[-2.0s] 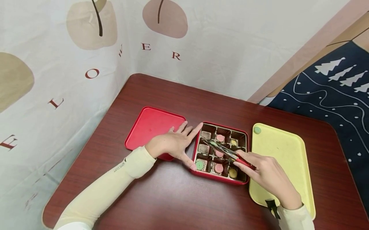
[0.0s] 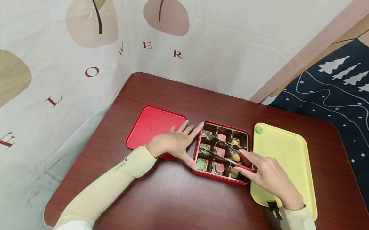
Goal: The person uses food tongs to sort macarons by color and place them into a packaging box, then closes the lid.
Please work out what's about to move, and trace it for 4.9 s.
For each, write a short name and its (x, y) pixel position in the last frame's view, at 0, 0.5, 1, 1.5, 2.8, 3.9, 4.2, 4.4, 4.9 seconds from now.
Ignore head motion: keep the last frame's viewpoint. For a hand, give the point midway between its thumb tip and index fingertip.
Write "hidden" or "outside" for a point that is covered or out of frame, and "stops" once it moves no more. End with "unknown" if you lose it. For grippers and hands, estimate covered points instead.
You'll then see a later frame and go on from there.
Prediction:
red-handled metal tongs: (238, 160) (260, 155) (277, 153) (282, 152) stops
right hand: (233, 160) (253, 159) (268, 158) (276, 156) (281, 154) (280, 152) stops

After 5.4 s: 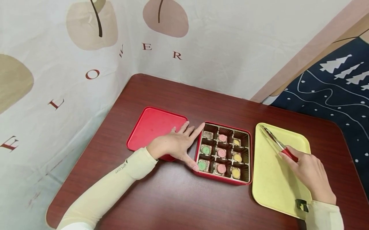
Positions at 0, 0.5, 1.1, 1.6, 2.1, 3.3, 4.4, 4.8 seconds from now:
red-handled metal tongs: (285, 150) (286, 151) (285, 149) (273, 147) (259, 145) (238, 144) (240, 147) (240, 148)
green macaron: (264, 129) (265, 129) hidden hidden hidden (210, 132) (209, 135) (209, 135)
right hand: (279, 152) (281, 152) (279, 149) (267, 148) (252, 147) (233, 146) (235, 150) (234, 151)

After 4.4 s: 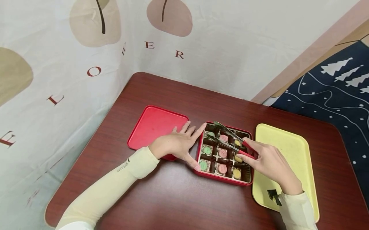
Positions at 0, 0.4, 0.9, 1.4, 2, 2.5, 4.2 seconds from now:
red-handled metal tongs: (242, 148) (241, 148) (249, 147) (270, 146) (310, 161) (327, 172) (327, 185)
right hand: (236, 150) (235, 151) (243, 150) (264, 149) (300, 167) (318, 178) (322, 193)

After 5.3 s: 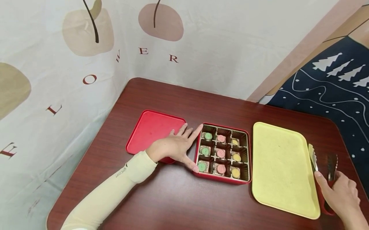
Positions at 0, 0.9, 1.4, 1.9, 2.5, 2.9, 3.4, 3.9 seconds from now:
right hand: (326, 174) (276, 143) (247, 132) (226, 120) (191, 113) (177, 118) (176, 126) (177, 127)

